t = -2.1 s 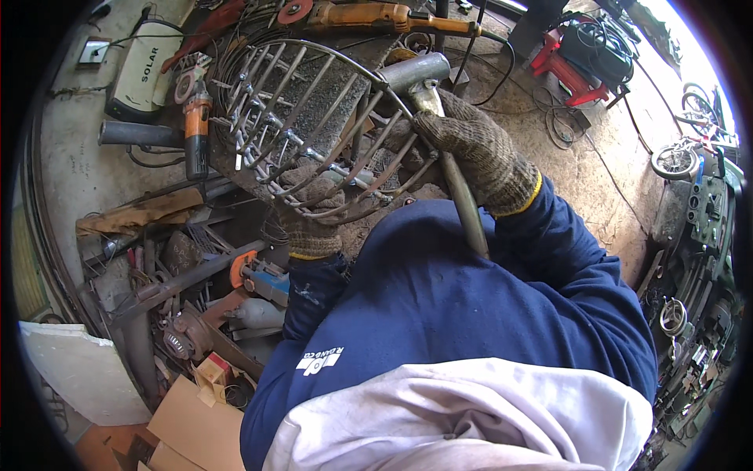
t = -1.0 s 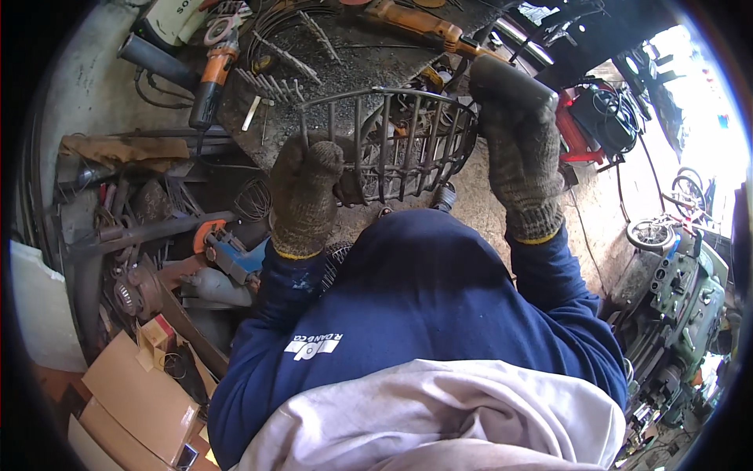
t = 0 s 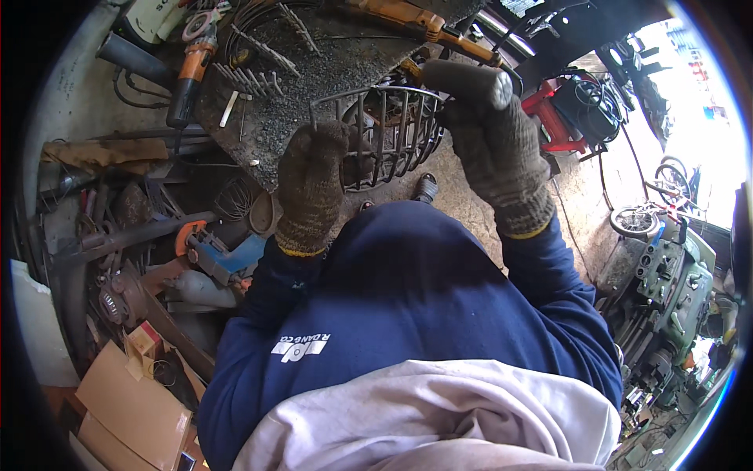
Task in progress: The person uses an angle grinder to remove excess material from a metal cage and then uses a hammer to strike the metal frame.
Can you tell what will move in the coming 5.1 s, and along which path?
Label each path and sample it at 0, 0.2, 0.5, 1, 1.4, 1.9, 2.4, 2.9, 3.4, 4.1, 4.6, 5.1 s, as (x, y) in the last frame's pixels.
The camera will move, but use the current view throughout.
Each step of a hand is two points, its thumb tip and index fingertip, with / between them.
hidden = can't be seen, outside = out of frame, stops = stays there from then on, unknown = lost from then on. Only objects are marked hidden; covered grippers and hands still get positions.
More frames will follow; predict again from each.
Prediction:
curved metal wire cage: (382, 137) (383, 130) (381, 126) (372, 123) (382, 124) (374, 124) (377, 135) (377, 136) (383, 160) (383, 135) (373, 130) (383, 155)
steel hammer with cylindrical head: (471, 94) (485, 120) (440, 139) (436, 133) (419, 124) (434, 118) (468, 143) (423, 126) (511, 99) (487, 134) (418, 133) (483, 99)
left hand: (333, 134)/(347, 135) (341, 129)/(350, 129) (351, 135)/(353, 140) (342, 131)/(352, 138) (354, 127)/(358, 140) (348, 138)/(354, 148) (346, 138)/(350, 148) (346, 137)/(351, 143) (302, 158)/(311, 155) (336, 140)/(343, 146) (350, 133)/(345, 156) (304, 151)/(317, 140)
right hand: (460, 106)/(444, 73) (445, 139)/(431, 90) (426, 166)/(427, 127) (430, 166)/(432, 135) (429, 155)/(434, 118) (438, 157)/(443, 124) (429, 173)/(428, 131) (427, 165)/(437, 138) (496, 113)/(492, 79) (452, 151)/(456, 110) (428, 156)/(434, 125) (470, 115)/(468, 81)

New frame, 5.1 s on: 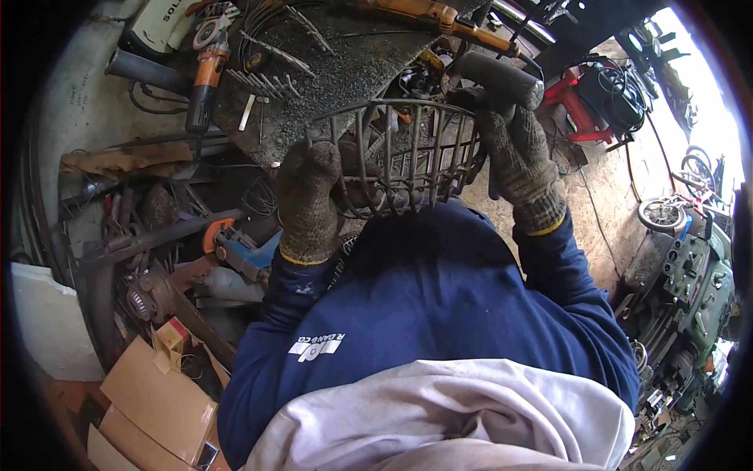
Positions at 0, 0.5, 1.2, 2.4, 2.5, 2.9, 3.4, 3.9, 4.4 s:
curved metal wire cage: (398, 157) (412, 165) (422, 169) (409, 80) (413, 88) (414, 82) (414, 94) (409, 108) (443, 151)
steel hammer with cylindrical head: (499, 94) (512, 118) (484, 105) (490, 105) (555, 104) (501, 110) (560, 118) (571, 98) (542, 99)
left hand: (318, 157)/(331, 144) (380, 146)/(383, 129) (397, 151)/(402, 152) (368, 133)/(356, 121) (369, 133)/(363, 122) (383, 137)/(371, 122) (385, 137)/(366, 121) (344, 121)/(333, 105) (362, 117)/(377, 111)
right hand: (486, 112)/(483, 75) (489, 147)/(488, 89) (469, 142)/(464, 93) (501, 130)/(468, 102) (539, 123)/(500, 96) (498, 144)/(462, 124) (536, 146)/(497, 117) (569, 104)/(540, 71) (525, 108)/(514, 87)

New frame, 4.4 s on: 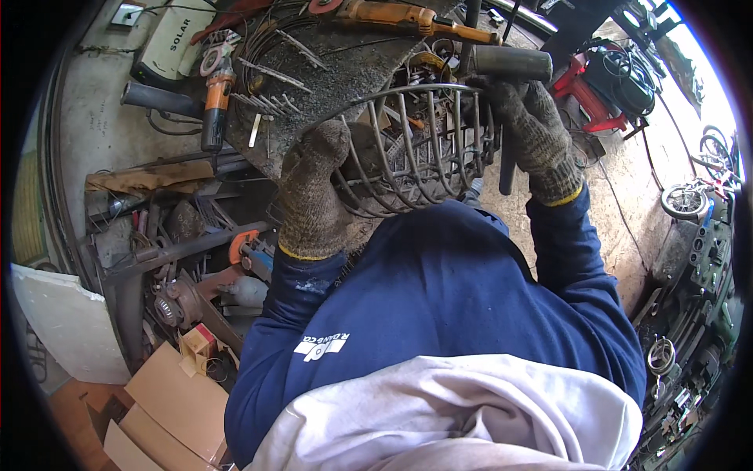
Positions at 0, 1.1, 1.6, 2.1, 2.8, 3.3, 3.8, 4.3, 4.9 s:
curved metal wire cage: (412, 147) (425, 162) (413, 121) (403, 137) (405, 140) (406, 135) (406, 140) (406, 140) (398, 92)
steel hammer with cylindrical head: (512, 82) (520, 106) (514, 94) (498, 107) (495, 113) (501, 106) (501, 113) (499, 113) (509, 83)
left hand: (324, 127)/(346, 119) (360, 123)/(376, 105) (382, 188)/(388, 163) (312, 106)/(337, 97) (321, 106)/(350, 94) (312, 97)/(340, 90) (316, 96)/(343, 89) (315, 103)/(343, 91) (351, 143)/(366, 125)
right hand: (493, 94)/(483, 75) (495, 104)/(491, 93) (508, 79)/(497, 71) (483, 78)/(471, 72) (483, 84)/(472, 82) (489, 83)/(481, 77) (491, 81)/(481, 77) (488, 75)/(477, 76) (504, 84)/(491, 70)

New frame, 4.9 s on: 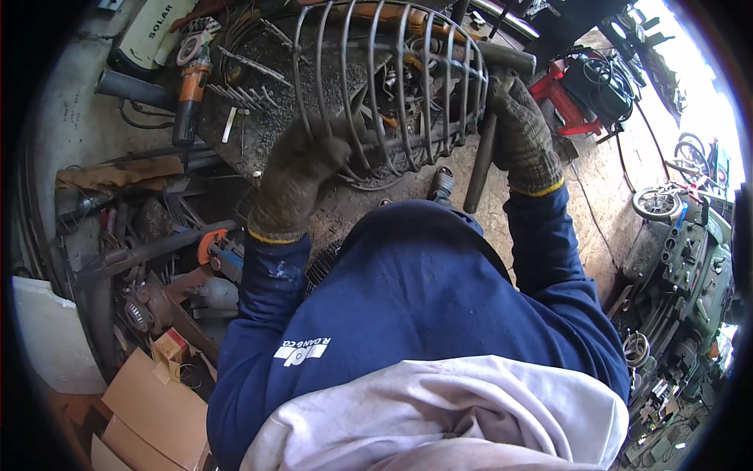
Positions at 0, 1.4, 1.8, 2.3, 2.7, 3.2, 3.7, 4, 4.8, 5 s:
curved metal wire cage: (388, 89) (387, 138) (384, 141) (377, 138) (360, 129) (359, 128) (359, 130) (356, 151) (361, 127) (362, 134)
steel hammer with cylindrical head: (499, 87) (498, 124) (486, 119) (484, 131) (423, 130) (466, 109) (447, 97) (458, 87) (407, 129) (476, 97)
left hand: (339, 141)/(354, 123) (353, 185)/(363, 167) (363, 192)/(363, 170) (381, 184)/(379, 160) (386, 177)/(373, 163) (379, 167)/(365, 157) (368, 178)/(364, 165) (351, 193)/(356, 174) (376, 181)/(370, 165) (368, 177)/(367, 166)
right hand: (495, 88)/(481, 73) (473, 145)/(472, 111) (463, 128)/(466, 98) (456, 143)/(450, 109) (417, 157)/(401, 114) (427, 147)/(414, 96) (423, 117)/(402, 86) (448, 92)/(430, 69) (419, 138)/(392, 108) (441, 123)/(416, 78)

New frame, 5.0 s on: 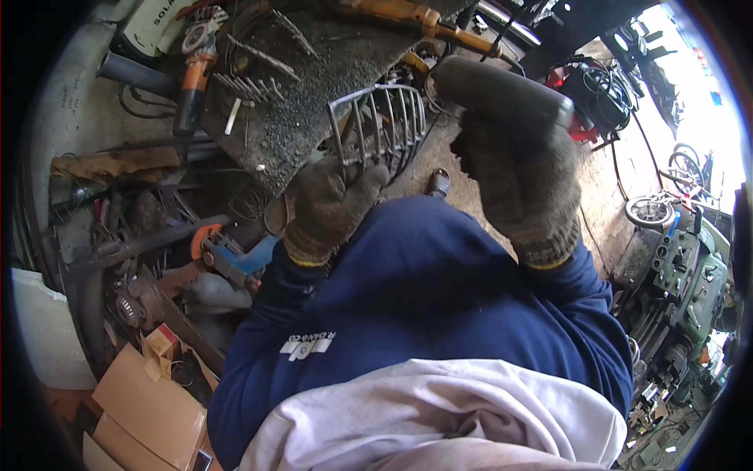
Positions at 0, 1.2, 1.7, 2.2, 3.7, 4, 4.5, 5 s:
curved metal wire cage: (376, 131) (394, 155) (407, 164) (404, 165) (379, 139) (376, 136) (391, 135) (391, 129)
steel hammer with cylindrical head: (504, 102) (499, 111) (486, 126) (490, 108) (465, 146) (537, 134) (505, 119) (484, 138)
left hand: (381, 174)/(380, 163) (364, 184)/(369, 146) (376, 161)/(383, 151) (395, 204)/(396, 168) (405, 184)/(411, 158) (403, 178)/(400, 160) (412, 178)/(414, 158) (402, 171)/(406, 158)
right hand: (469, 124)/(448, 79) (466, 127)/(467, 102) (458, 137)/(455, 114) (464, 114)/(461, 93) (456, 158)/(431, 125) (504, 159)/(478, 125) (477, 133)/(462, 108) (459, 147)/(444, 124)

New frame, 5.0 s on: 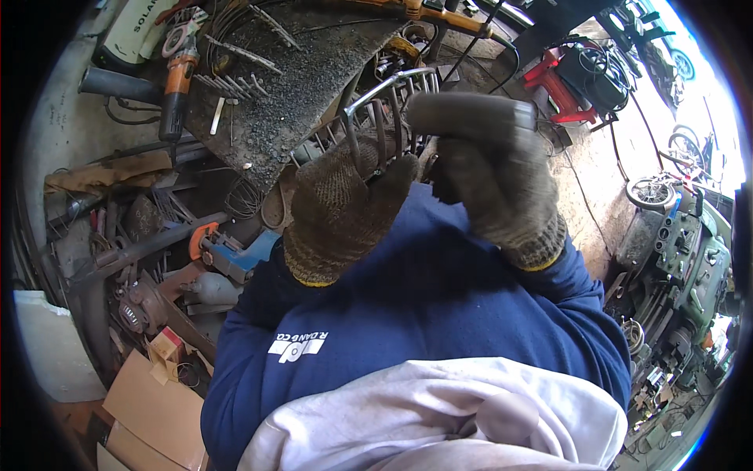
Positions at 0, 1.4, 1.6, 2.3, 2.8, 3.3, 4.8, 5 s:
curved metal wire cage: (374, 120) (389, 141) (383, 143) (390, 147) (398, 139) (405, 92) (362, 73) (358, 72)
steel hammer with cylindrical head: (473, 125) (507, 99) (502, 109) (491, 112) (504, 107) (517, 83) (448, 127) (442, 127)
left hand: (388, 164)/(391, 150) (364, 160)/(369, 133) (338, 125)/(348, 111) (332, 133)/(345, 118) (366, 170)/(369, 128) (415, 182)/(430, 159) (339, 84)/(338, 63) (329, 73)/(327, 54)
right hand: (445, 136)/(428, 112) (481, 109)/(475, 80) (468, 129)/(468, 90) (460, 133)/(454, 101) (474, 113)/(467, 99) (507, 65)/(487, 54) (427, 143)/(414, 117) (426, 139)/(414, 113)

